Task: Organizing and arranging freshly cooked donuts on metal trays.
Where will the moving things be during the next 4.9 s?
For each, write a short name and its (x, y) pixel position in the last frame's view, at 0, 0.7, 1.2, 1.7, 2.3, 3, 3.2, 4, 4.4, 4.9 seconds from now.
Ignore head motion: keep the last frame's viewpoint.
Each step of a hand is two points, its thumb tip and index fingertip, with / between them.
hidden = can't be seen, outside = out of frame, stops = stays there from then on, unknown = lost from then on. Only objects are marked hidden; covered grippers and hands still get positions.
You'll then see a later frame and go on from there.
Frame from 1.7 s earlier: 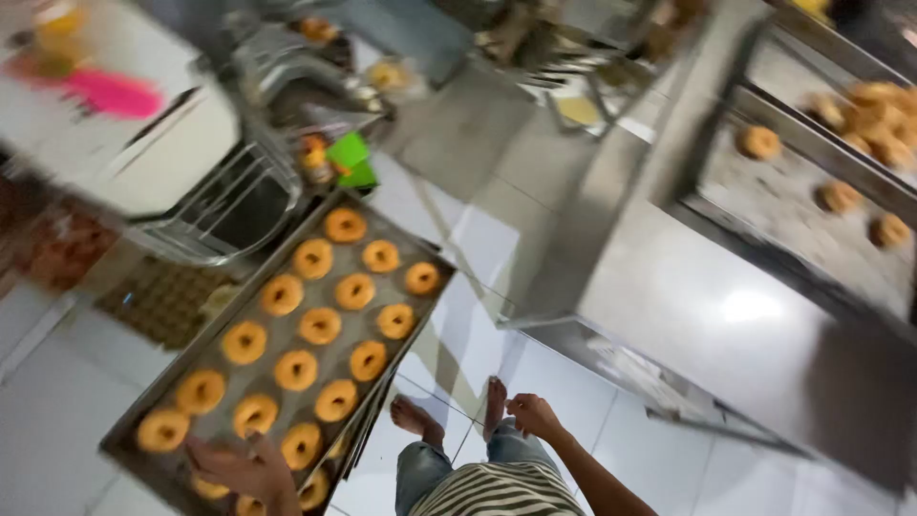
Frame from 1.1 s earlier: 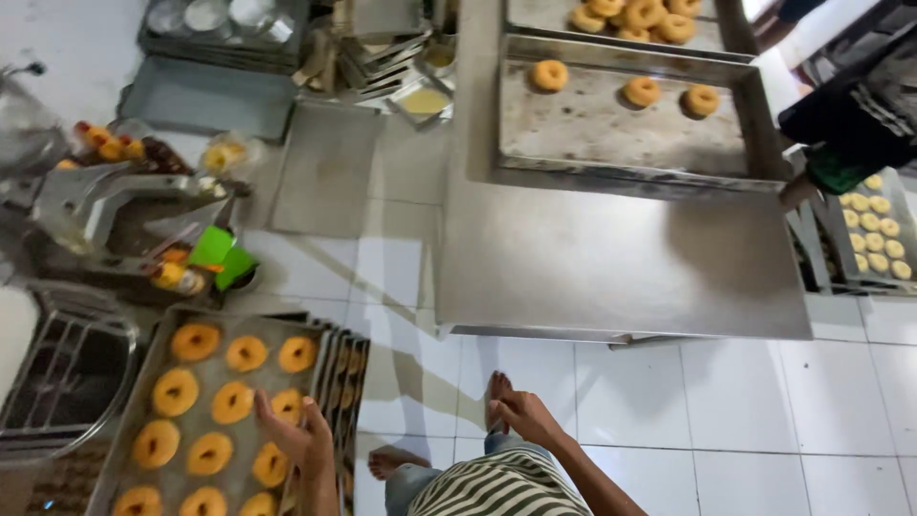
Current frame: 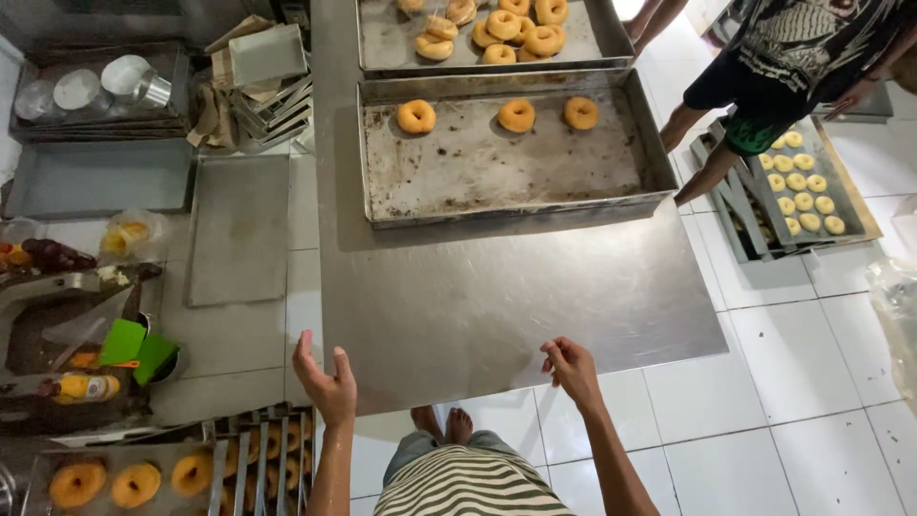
stained metal tray: (509, 146) (509, 146) (478, 175) (491, 193) (488, 207) (472, 213) (472, 215) (469, 213) (476, 220) (476, 220)
deep metal tray: (491, 32) (491, 32) (491, 32) (491, 32) (471, 67) (469, 73) (469, 76) (466, 91) stops
left hand: (339, 348)/(307, 332) (326, 268)/(313, 264) (330, 254)/(325, 258) (336, 274)/(306, 267) (446, 155)/(450, 129) (443, 158)/(445, 134) (444, 161)/(445, 136) (444, 168)/(446, 132) (444, 165)/(445, 130) (449, 186)/(448, 144)
right hand: (547, 342)/(541, 352) (587, 268)/(583, 268) (572, 230)/(567, 242) (585, 260)/(580, 270) (589, 281)/(585, 292) (579, 308)/(573, 320) (580, 309)/(572, 319) (582, 301)/(576, 313) (584, 300)/(575, 313) (574, 264)/(575, 284)

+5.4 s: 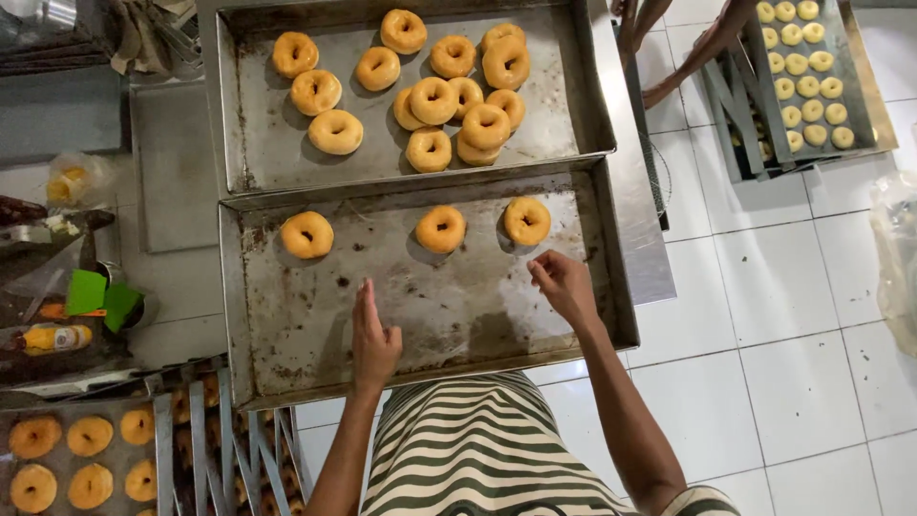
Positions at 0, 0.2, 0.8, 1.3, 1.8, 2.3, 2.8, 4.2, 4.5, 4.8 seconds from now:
golden glazed donut: (526, 221) (526, 221) (518, 216) (524, 206) (557, 213) (559, 212) (565, 191) stops
golden donut: (440, 229) (440, 229) (440, 229) (440, 229) (440, 229) (440, 229) (440, 229) (495, 245) (504, 246) (545, 267)
left hand: (386, 325)/(368, 282) (397, 327)/(377, 282) (414, 294)/(407, 251) (413, 294)/(405, 251) (415, 291)/(407, 250) (411, 294)/(403, 252) (410, 297)/(401, 256) (469, 270)/(466, 239) (492, 263)/(484, 219) (528, 285)/(529, 243)
right hand: (530, 263)/(533, 271) (532, 252)/(538, 259) (512, 247)/(521, 215) (521, 227)/(534, 211) (567, 226)/(569, 219) (563, 249)/(573, 240) (575, 219)/(581, 213) (524, 247)/(528, 232) (563, 272)/(564, 260) (619, 288)/(617, 278)

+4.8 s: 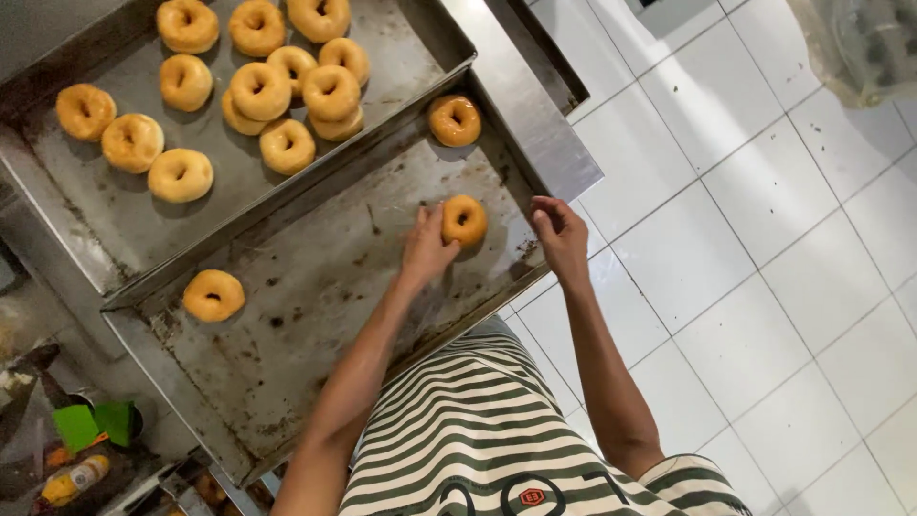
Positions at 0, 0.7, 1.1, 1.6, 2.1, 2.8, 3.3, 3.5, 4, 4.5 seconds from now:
stained metal tray: (347, 271) (347, 271) (347, 271) (347, 271) (347, 271) (339, 283) (322, 290) stops
golden donut: (463, 221) (536, 240) (536, 246) (514, 257) stops
golden donut: (213, 295) (213, 295) (213, 295) (213, 295) (213, 295) (213, 295) (213, 295) (213, 295) (205, 294) (311, 258)
left hand: (457, 243)/(440, 202) (526, 259)/(517, 227) (526, 263)/(512, 226) (434, 273)/(408, 244) (235, 322)/(238, 333) (142, 360)/(124, 363) (136, 386)/(125, 383) (130, 388)/(114, 387) (182, 307)/(169, 300) (291, 270)/(271, 258)
right hand: (538, 212)/(534, 202) (583, 213)/(581, 202) (580, 210)/(577, 199) (518, 196)/(513, 187) (410, 220)/(404, 213) (363, 157)/(359, 150) (382, 130)/(385, 131) (379, 130)/(378, 129) (333, 239)/(327, 234) (362, 253)/(355, 243)

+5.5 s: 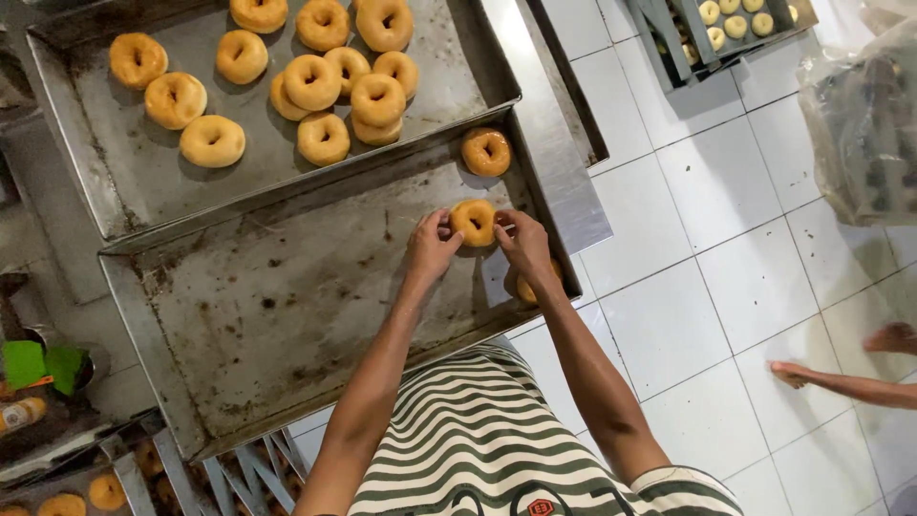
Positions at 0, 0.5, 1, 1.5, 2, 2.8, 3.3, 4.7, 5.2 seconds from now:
golden donut: (474, 222) (501, 210) (510, 209) stops
golden donut: (377, 99) (377, 99) (377, 99) (377, 99) (377, 99) (382, 93) (401, 162) (426, 184) (427, 179)
left hand: (462, 233)/(447, 210) (490, 227)/(476, 204) (502, 232)/(488, 207) (469, 230)/(457, 208) (347, 144)/(340, 151) (362, 105)/(356, 100) (377, 178)/(372, 175) (405, 204)/(395, 193) (413, 205)/(403, 196)
right hand: (494, 226)/(497, 213) (517, 222)/(525, 202) (519, 220)/(529, 201) (502, 209)/(505, 200) (427, 129)/(428, 123) (407, 78)/(402, 72) (428, 151)/(421, 140) (446, 210)/(455, 191) (446, 206)/(454, 189)

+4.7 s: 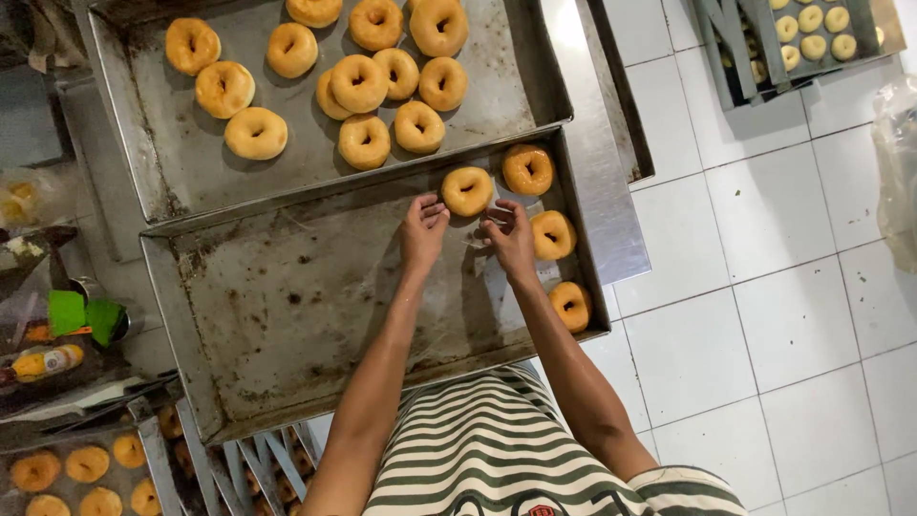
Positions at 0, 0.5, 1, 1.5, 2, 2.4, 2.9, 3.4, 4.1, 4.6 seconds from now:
golden donut: (358, 83) (358, 83) (358, 83) (358, 83) (358, 83) (372, 75) (369, 70) (361, 58) (407, 220) (405, 214)
left hand: (445, 210)/(436, 198) (453, 212)/(444, 202) (456, 211)/(447, 201) (421, 189)/(416, 187) (364, 115)/(355, 123) (350, 88)/(336, 78) (353, 83)/(341, 65) (344, 80)/(333, 61) (392, 234)/(385, 224) (381, 207)/(374, 193)
right hand: (486, 221)/(497, 202) (486, 217)/(496, 200) (491, 211)/(500, 194) (487, 185)/(485, 183) (431, 113)/(435, 111) (408, 77)/(408, 60) (403, 67)/(401, 55) (398, 63)/(394, 44) (434, 218)/(432, 197) (439, 237)/(444, 236)

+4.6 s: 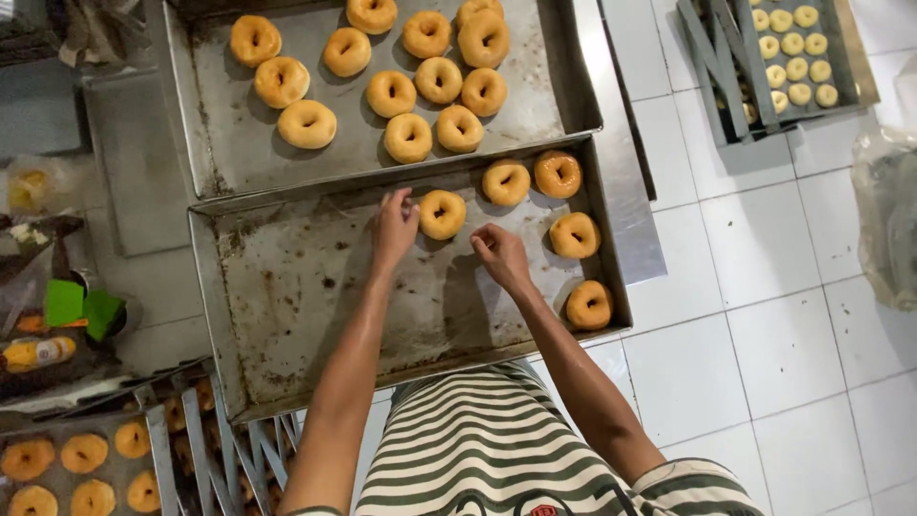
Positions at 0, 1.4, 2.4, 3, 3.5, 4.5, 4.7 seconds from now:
golden donut: (441, 214) (497, 232) (524, 251) (527, 252) (528, 229) stops
left hand: (417, 207)/(411, 193) (471, 239)/(464, 234) (499, 265)/(490, 261) (504, 269)/(496, 267) (469, 265)/(460, 269) (332, 253)/(327, 249) (317, 250)/(315, 246)
right hand: (473, 238)/(476, 238) (564, 238)/(568, 238) (551, 241)/(552, 234) (554, 241)/(557, 238) (537, 226)/(541, 227) (340, 147)/(332, 133) (327, 137)/(316, 121)

